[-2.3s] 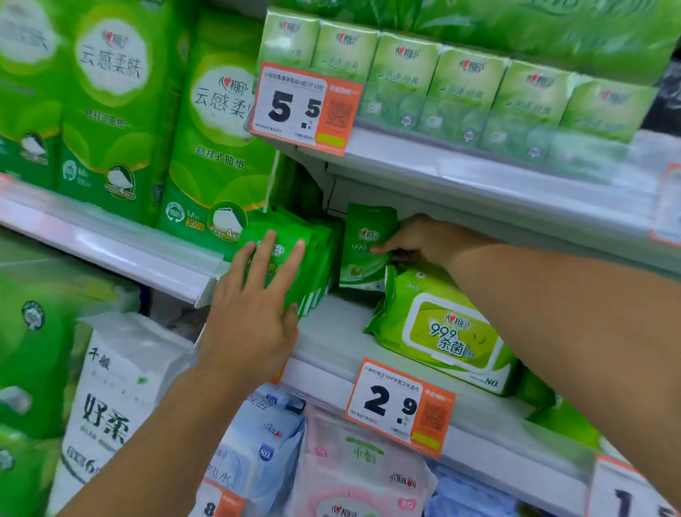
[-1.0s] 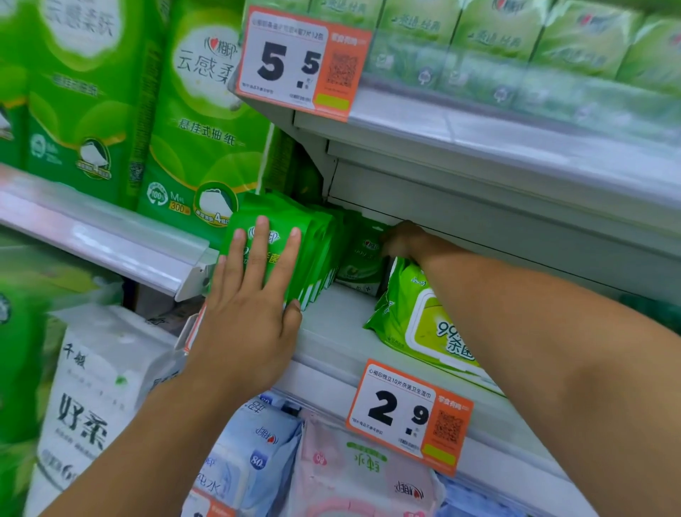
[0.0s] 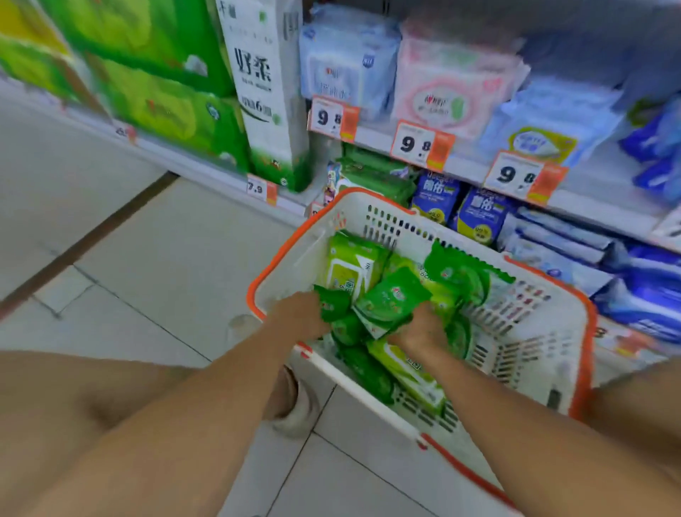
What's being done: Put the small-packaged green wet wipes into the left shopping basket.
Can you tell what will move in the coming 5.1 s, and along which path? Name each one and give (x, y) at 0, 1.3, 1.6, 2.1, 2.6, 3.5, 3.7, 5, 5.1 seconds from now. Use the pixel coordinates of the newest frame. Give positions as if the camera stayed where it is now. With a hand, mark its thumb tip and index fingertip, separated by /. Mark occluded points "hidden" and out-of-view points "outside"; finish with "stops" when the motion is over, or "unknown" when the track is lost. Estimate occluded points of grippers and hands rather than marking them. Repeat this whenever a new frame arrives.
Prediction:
small dark green wet wipes pack: (333, 304) (349, 274) (322, 268) (309, 261) (350, 166) outside outside outside outside
small dark green wet wipes pack: (390, 302) (373, 295) (344, 289) (330, 286) (388, 177) outside outside outside outside
small dark green wet wipes pack: (367, 373) (367, 373) (370, 375) (390, 379) (444, 215) outside outside outside outside
left hand: (340, 330)/(322, 311) (380, 287)/(369, 283) (346, 293)/(327, 271) (332, 280)/(318, 252) (380, 191)/(359, 158) outside outside outside outside
right hand: (377, 340)/(410, 318) (385, 280)/(371, 287) (367, 374)/(371, 350) (382, 355)/(370, 365) (455, 181)/(449, 172) outside outside outside outside

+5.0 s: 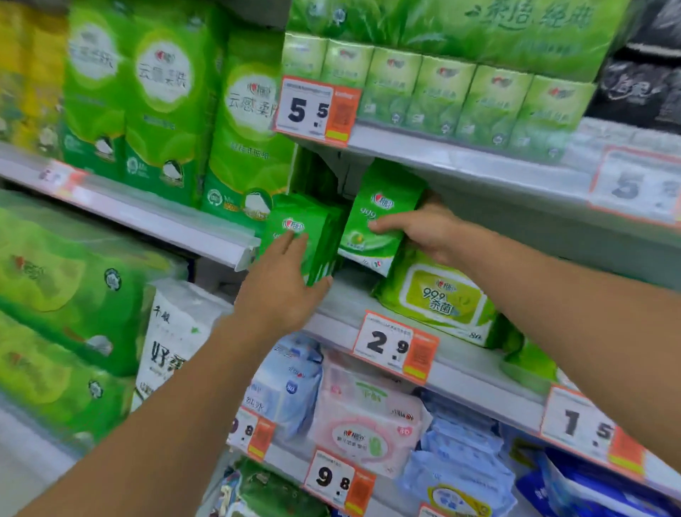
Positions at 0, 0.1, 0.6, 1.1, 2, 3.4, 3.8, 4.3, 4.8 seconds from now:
small dark green wet wipes pack: (379, 213) (371, 222) (373, 243) (369, 240) hidden hidden hidden hidden hidden
small dark green wet wipes pack: (379, 215) (371, 224) (373, 244) (369, 242) hidden hidden hidden hidden hidden
small dark green wet wipes pack: (379, 219) (370, 227) (373, 247) (369, 244) (365, 241) stops
left hand: (329, 276)/(304, 229) (320, 282)/(302, 239) (309, 273)/(302, 242) (308, 274)/(302, 242) (314, 449)/(313, 432) outside outside outside outside
right hand: (360, 228)/(374, 215) (351, 231)/(369, 218) (367, 245)/(399, 227) (371, 255)/(391, 223) (371, 339)/(373, 334) outside outside outside outside

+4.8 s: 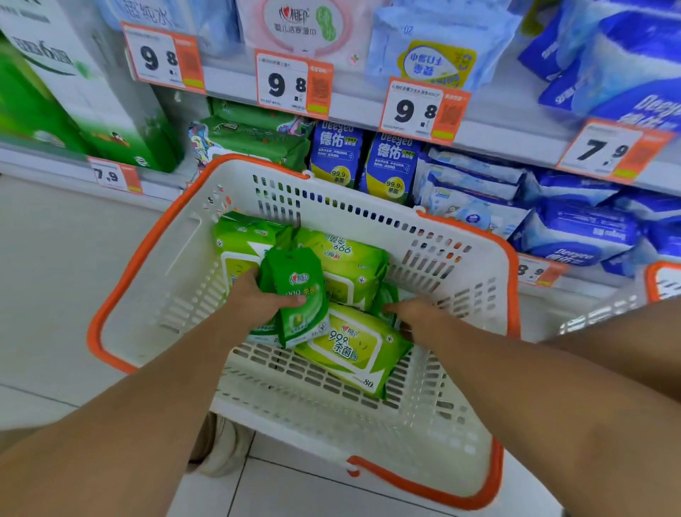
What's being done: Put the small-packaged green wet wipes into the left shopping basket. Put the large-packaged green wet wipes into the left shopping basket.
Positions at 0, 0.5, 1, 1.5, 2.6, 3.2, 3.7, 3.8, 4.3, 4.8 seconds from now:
small dark green wet wipes pack: (267, 301) (263, 285) hidden hidden hidden outside outside outside hidden hidden
small dark green wet wipes pack: (298, 296) (303, 266) hidden hidden hidden outside outside outside hidden hidden
small dark green wet wipes pack: (385, 304) (403, 230) outside outside outside outside outside outside hidden hidden
left hand: (307, 300)/(279, 275) (320, 256)/(286, 253) unknown
right hand: (374, 314)/(392, 316) (426, 235)/(417, 222) outside outside unknown

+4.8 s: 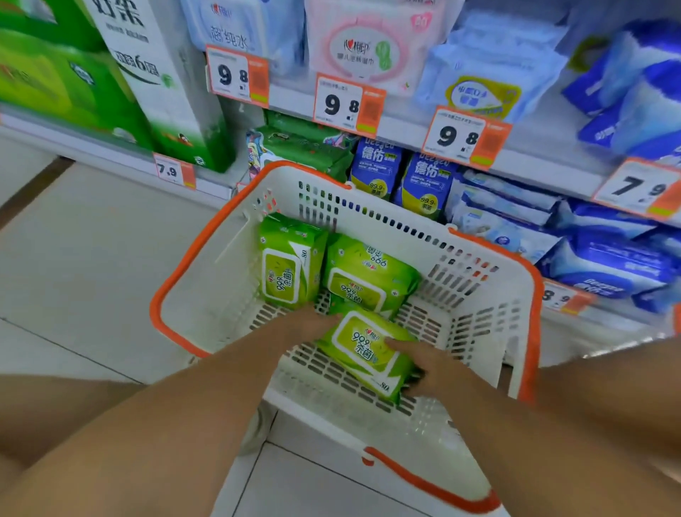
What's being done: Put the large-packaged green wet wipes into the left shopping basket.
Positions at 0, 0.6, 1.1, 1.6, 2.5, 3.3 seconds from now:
large lime green wet wipes pack: (365, 348) (369, 255) hidden outside outside outside
large lime green wet wipes pack: (368, 277) (368, 277) (368, 277) (368, 277) (368, 277) (353, 276)
left hand: (348, 313)/(323, 306) (337, 276)/(324, 266) unknown
right hand: (376, 349)/(391, 356) (380, 245)/(411, 219) unknown

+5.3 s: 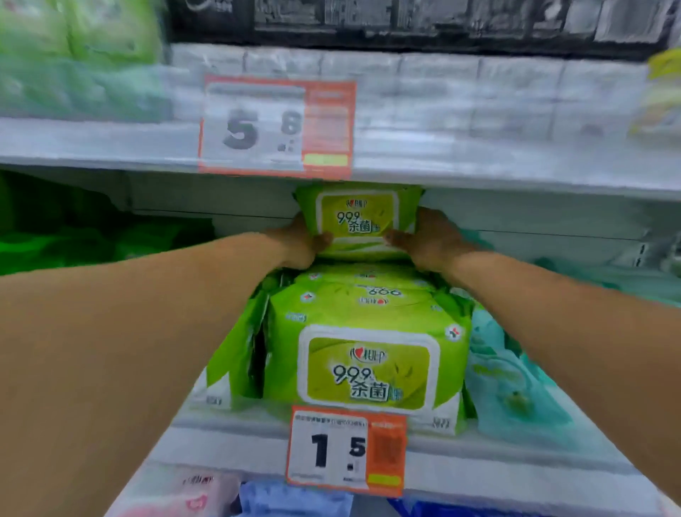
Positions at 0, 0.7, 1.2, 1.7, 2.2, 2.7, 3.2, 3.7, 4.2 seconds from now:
large lime green wet wipes pack: (359, 221) (355, 222) hidden hidden hidden (347, 255) hidden hidden hidden
large lime green wet wipes pack: hidden hidden outside outside outside outside (371, 256) (363, 226) (363, 226)
left hand: (329, 235)/(304, 217) (310, 237)/(295, 228) outside outside outside outside (347, 257)/(317, 265) (345, 227)/(306, 210) (344, 229)/(315, 215)
right hand: (383, 230)/(398, 218) (403, 255)/(407, 264) outside outside outside outside (419, 265)/(425, 250) (391, 242)/(409, 230) (392, 244)/(407, 233)

